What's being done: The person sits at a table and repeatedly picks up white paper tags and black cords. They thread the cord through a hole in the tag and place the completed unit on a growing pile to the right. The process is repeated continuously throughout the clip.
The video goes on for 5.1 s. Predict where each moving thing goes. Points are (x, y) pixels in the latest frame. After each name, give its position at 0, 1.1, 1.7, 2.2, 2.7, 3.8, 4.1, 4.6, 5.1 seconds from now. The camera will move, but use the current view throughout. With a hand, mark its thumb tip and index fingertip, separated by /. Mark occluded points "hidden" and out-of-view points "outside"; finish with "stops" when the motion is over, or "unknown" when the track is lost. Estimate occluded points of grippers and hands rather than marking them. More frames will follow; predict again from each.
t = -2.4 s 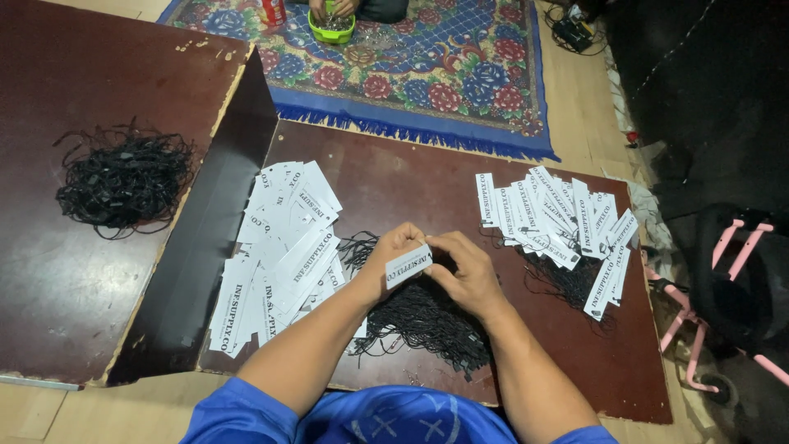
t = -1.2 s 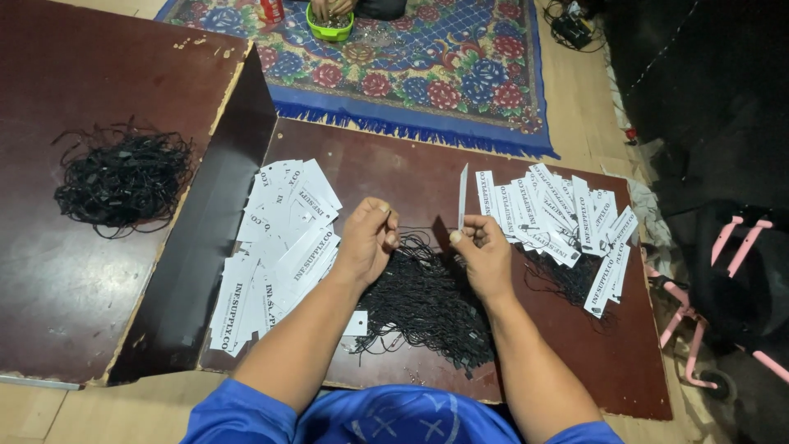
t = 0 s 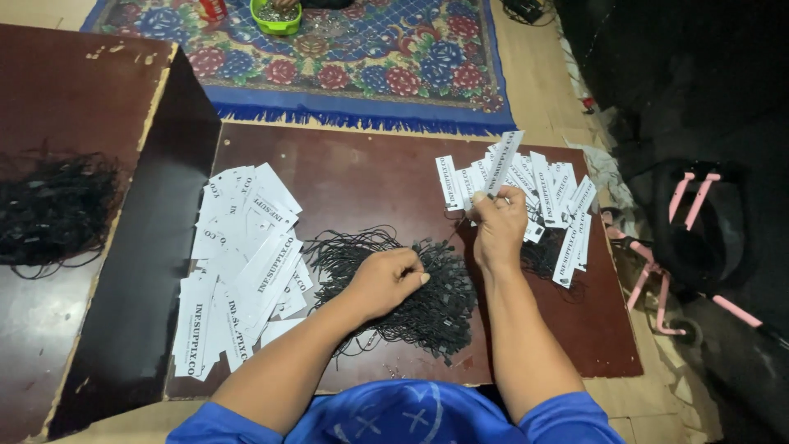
white printed paper tag: (503, 163) (523, 172) (518, 176) hidden hidden hidden hidden hidden hidden
thin black cord: hidden hidden hidden hidden hidden (414, 236) (410, 228) (397, 213) (394, 226)
left hand: (423, 277)/(419, 277) (404, 251)/(407, 252) (359, 218)/(362, 217) (366, 221)/(370, 217) (374, 225)/(375, 223) (392, 245)/(389, 249) (373, 231)/(374, 236) (344, 207)/(344, 210) (349, 210)/(352, 202)
right hand: (476, 195)/(497, 189) (519, 205)/(533, 184) (513, 198)/(518, 188) (420, 239)/(420, 235) (420, 244)/(420, 243) (439, 225)/(433, 219) (449, 226)/(441, 221) (460, 220)/(454, 215) (441, 223)/(438, 215)

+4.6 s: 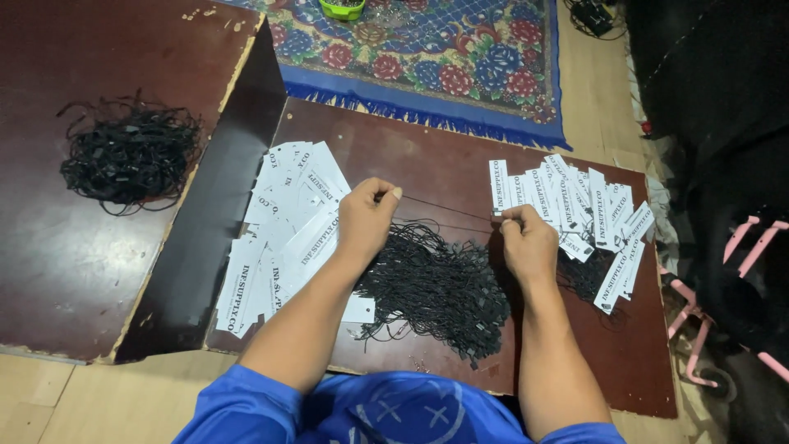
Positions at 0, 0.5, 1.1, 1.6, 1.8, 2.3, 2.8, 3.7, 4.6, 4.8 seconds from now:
thin black cord: (446, 208) (441, 221) (446, 224) (460, 220) (458, 222) (456, 221) (455, 221) (447, 224) (446, 230) (446, 230)
left hand: (397, 194)/(396, 197) (400, 199)/(404, 191) (426, 221)/(435, 211) (441, 238)/(457, 215) (444, 237)/(460, 220) (442, 239)/(445, 244) (441, 234)/(441, 244) (410, 203)/(403, 206) (324, 234)/(311, 221) (309, 218)/(303, 215)
right hand: (508, 226)/(502, 219) (489, 225)/(486, 217) (464, 230)/(461, 225) (441, 245)/(442, 247) (446, 241)/(447, 243) (455, 234)/(453, 239) (445, 240)/(445, 242) (454, 232)/(451, 236) stops

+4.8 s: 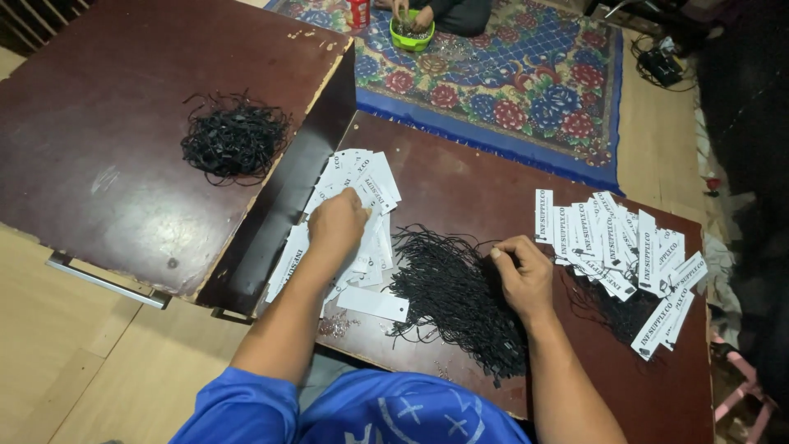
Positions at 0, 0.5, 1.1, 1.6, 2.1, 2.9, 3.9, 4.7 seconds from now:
white printed paper tag: hidden hidden (363, 196) (449, 219) (478, 258) (475, 262) (474, 284) (461, 284)
left hand: (361, 217)/(356, 212) (343, 184)/(340, 193) (377, 194)/(370, 175) (443, 222)/(435, 192) (469, 237)/(470, 256) (477, 266)/(490, 242) (474, 253)/(475, 258) (473, 252)/(475, 258)
right hand: (495, 248)/(493, 253) (495, 248)/(493, 252) (493, 250)/(492, 253) (482, 258)/(480, 257) (489, 255)/(489, 259) (496, 246)/(495, 248) (482, 256)/(483, 260) (479, 257)/(482, 258)

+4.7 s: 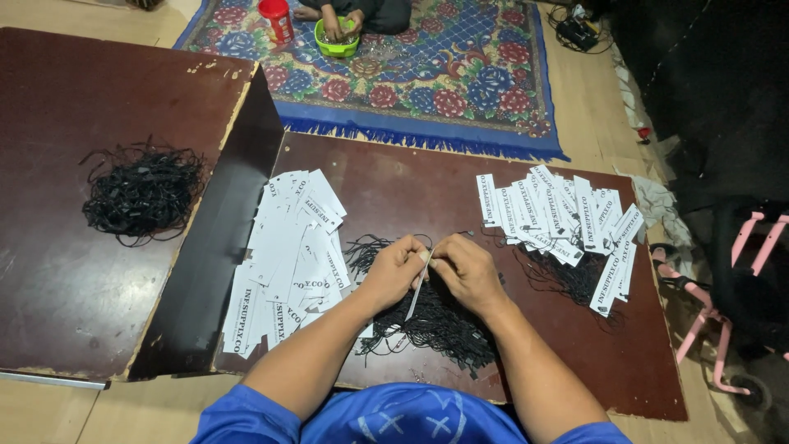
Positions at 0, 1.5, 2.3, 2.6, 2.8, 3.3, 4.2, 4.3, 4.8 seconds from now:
white printed paper tag: (418, 289) (462, 203) (509, 188) (565, 190) (590, 201) (584, 207) hidden hidden hidden
thin black cord: (427, 241) (418, 233) (492, 231) hidden hidden hidden hidden hidden hidden
left hand: (425, 253)/(428, 259) (375, 215)/(372, 218) (422, 264)/(428, 254) (422, 261)/(428, 248) (413, 252)/(419, 239) (406, 242)/(411, 233) (401, 234)/(407, 228) (402, 235)/(408, 229) (432, 266)/(436, 242)
right hand: (431, 258)/(434, 258) (467, 235)/(465, 234) (509, 221)/(517, 216) (573, 223)/(579, 210) (599, 232)/(603, 220) (535, 221)/(529, 216) (450, 256)/(456, 254) (450, 257)/(457, 255) (443, 251)/(446, 255)

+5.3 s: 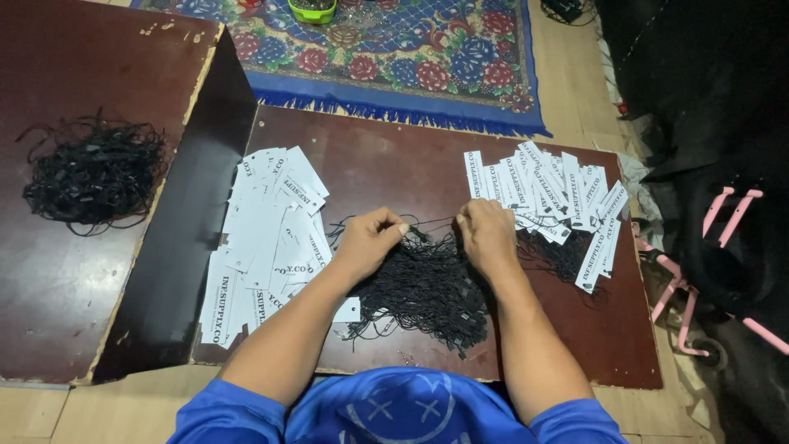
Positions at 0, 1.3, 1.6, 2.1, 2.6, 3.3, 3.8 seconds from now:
thin black cord: (433, 221) (411, 227) (412, 230) (412, 229) (424, 232) stops
left hand: (401, 230)/(403, 230) (407, 237)/(410, 223) (408, 241)/(415, 221) (405, 230)/(412, 218) (310, 196)/(279, 185) (299, 195)/(297, 197) (303, 203)/(312, 208)
right hand: (460, 219)/(463, 220) (416, 244)/(414, 229) (412, 245)/(410, 241) (417, 239)/(418, 241) (433, 228)/(434, 230) (432, 229)/(432, 233) (433, 231)/(433, 237)

